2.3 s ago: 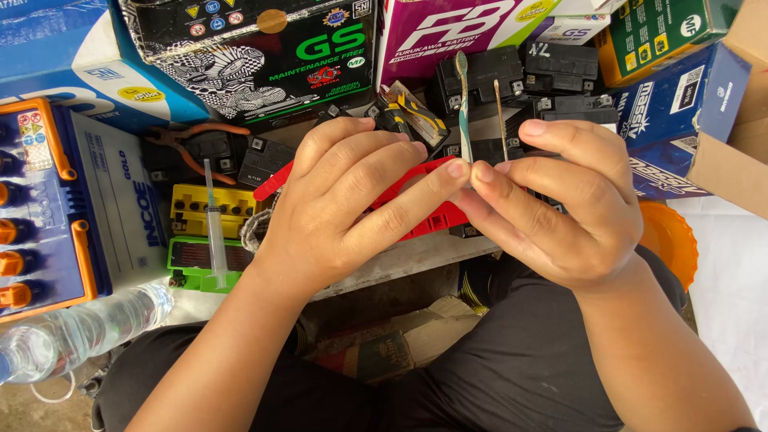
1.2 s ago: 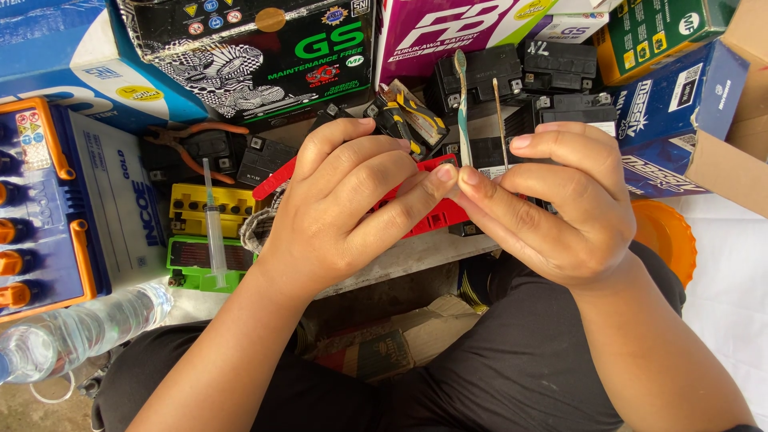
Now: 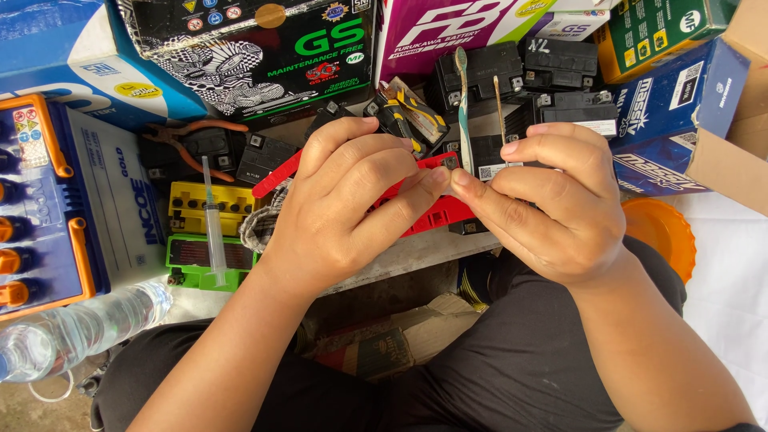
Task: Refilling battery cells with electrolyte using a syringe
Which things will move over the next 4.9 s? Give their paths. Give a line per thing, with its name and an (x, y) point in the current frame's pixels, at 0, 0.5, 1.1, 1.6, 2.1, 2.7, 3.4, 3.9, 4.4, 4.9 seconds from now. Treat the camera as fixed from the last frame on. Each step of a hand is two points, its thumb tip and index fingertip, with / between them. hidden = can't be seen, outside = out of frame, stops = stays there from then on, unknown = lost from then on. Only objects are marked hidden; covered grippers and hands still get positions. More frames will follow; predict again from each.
clear plastic syringe without needle: (443, 185) (448, 190) (413, 204) (416, 196) (417, 196) (462, 224) (691, 310) (684, 314) (662, 313) (680, 303)
left hand: (434, 183)/(437, 177) (432, 203)/(440, 181) (271, 331)/(234, 300) (241, 431)/(207, 418) (305, 414)/(274, 385) (382, 370)/(390, 338) (565, 426)/(540, 383) (542, 384)/(538, 348) (605, 375)/(605, 334) (616, 314)/(648, 303)
right hand: (458, 170)/(466, 187) (449, 204)/(463, 173) (423, 220)/(399, 192) (422, 214)/(421, 179) (421, 212)/(414, 175) (453, 223)/(453, 200) (672, 307)/(707, 309) (662, 310)/(693, 309) (649, 312)/(670, 306) (669, 301)/(685, 299)

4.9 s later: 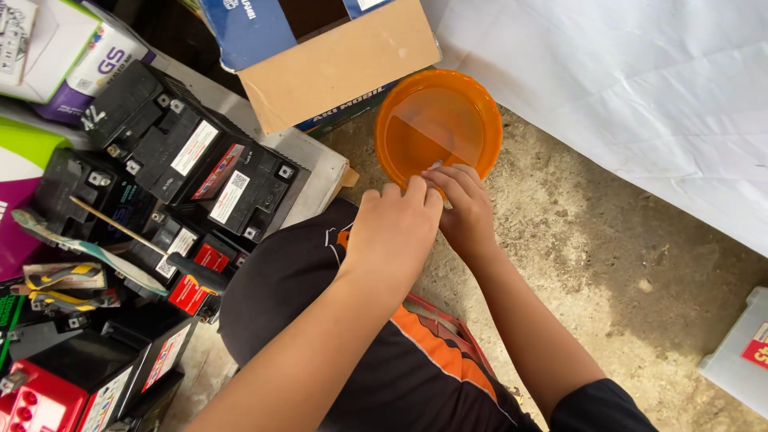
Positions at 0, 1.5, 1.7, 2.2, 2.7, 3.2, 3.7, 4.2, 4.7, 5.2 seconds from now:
clear plastic syringe without needle: (433, 172) (424, 159) (424, 158) (421, 154) (419, 152) (416, 152) (416, 155) (417, 158) (419, 159) (424, 138)
left hand: (411, 229)/(420, 196) (413, 208)/(419, 183) (412, 209)/(418, 186) (405, 202)/(417, 185) (405, 202)/(415, 183) (399, 205)/(412, 180) (402, 211)/(412, 183) (404, 211)/(411, 190) (406, 214)/(410, 194) (401, 232)/(410, 168)
right hand: (425, 180)/(422, 173) (427, 177)/(423, 166) (425, 178)/(422, 168) (422, 168)/(421, 168) (421, 162)/(419, 165) (420, 164)/(416, 165) (420, 161)/(416, 163) (423, 160)/(421, 158) (426, 156)/(423, 152) (429, 140)/(421, 135)

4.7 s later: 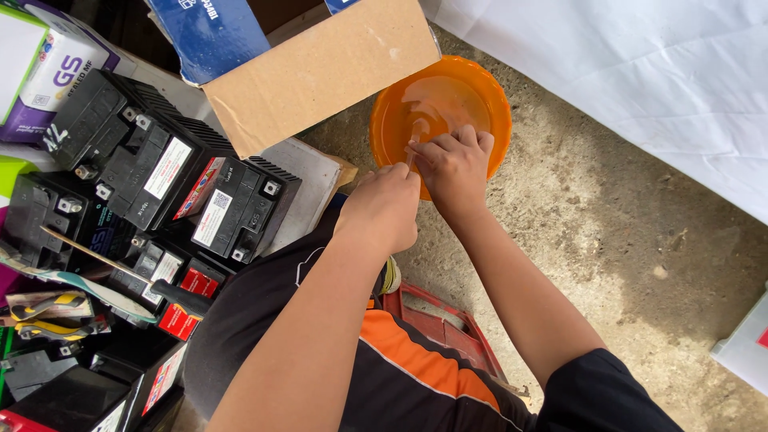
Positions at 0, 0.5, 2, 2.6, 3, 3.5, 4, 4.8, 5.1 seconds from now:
clear plastic syringe without needle: (412, 154) (415, 135) outside outside outside outside outside hidden hidden
left hand: (399, 215)/(403, 192) (392, 241)/(399, 172) outside outside outside outside outside outside outside
right hand: (420, 150)/(415, 146) (420, 137)/(411, 132) outside outside outside outside outside outside outside

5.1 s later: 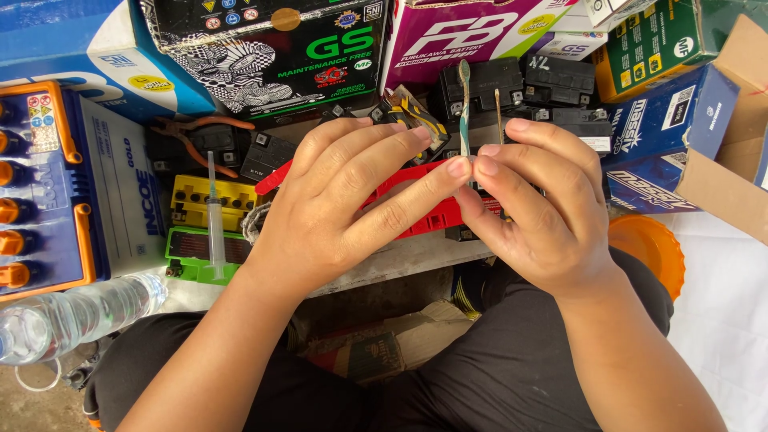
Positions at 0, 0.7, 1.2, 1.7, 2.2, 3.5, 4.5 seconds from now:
left hand: (434, 197)/(462, 161) (434, 189)/(461, 159) (430, 187)/(457, 160) (427, 190)/(452, 166) (431, 205)/(450, 174) (425, 216)/(429, 192) (425, 228)/(435, 183)
right hand: (463, 164)/(481, 161) (471, 158)/(480, 161) (475, 160)/(471, 161) (470, 165)/(462, 168) (461, 178)/(470, 177) (434, 196)/(448, 182) (451, 201)/(457, 157)

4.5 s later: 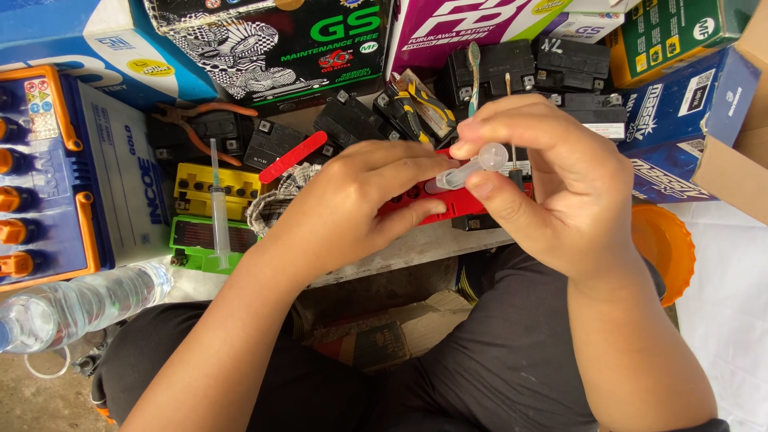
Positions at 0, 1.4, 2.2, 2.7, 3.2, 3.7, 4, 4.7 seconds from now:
clear plastic syringe without needle: (466, 170) (455, 156) (442, 174) (443, 173) hidden hidden hidden hidden
left hand: (437, 212)/(449, 163) (401, 240)/(398, 152) (401, 239)/(401, 151) (403, 169)/(401, 107) (418, 190)/(451, 159) (419, 181)/(443, 146) (417, 182)/(441, 145) (414, 178)/(437, 147)
right hand: (466, 183)/(475, 135) (436, 186)/(425, 148) (424, 196)/(419, 182) (460, 181)/(494, 124) (451, 155)/(475, 147) (459, 140)/(469, 138) (460, 138)/(461, 141) (456, 147)/(449, 148)

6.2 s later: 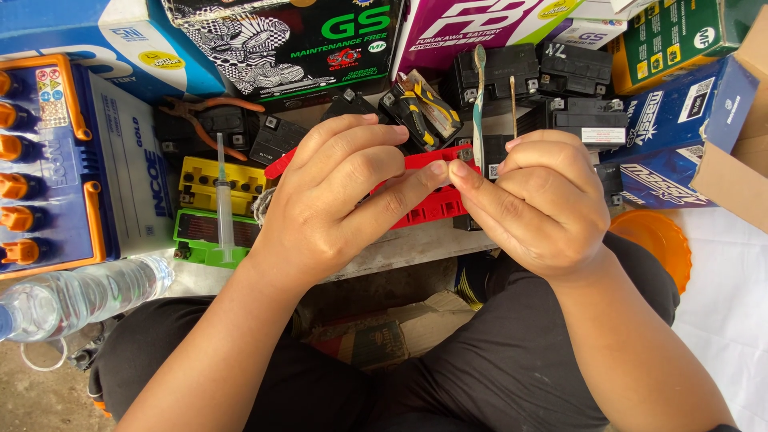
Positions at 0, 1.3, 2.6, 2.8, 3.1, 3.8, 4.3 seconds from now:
clear plastic syringe without needle: hidden (442, 191) (702, 306) (690, 319) (668, 305) (647, 300) (643, 299)
left hand: (426, 188)/(433, 172) (398, 175)/(397, 104) (683, 409)/(723, 400) (673, 351)/(683, 349) (595, 310)/(599, 304) (595, 298)/(611, 298) (605, 302)/(613, 298)
right hand: (458, 165)/(453, 168) (444, 210)/(442, 174) (663, 313)/(686, 308) (664, 315)/(674, 314) (671, 314)/(670, 311) (640, 310)/(649, 305) (633, 310)/(646, 304)

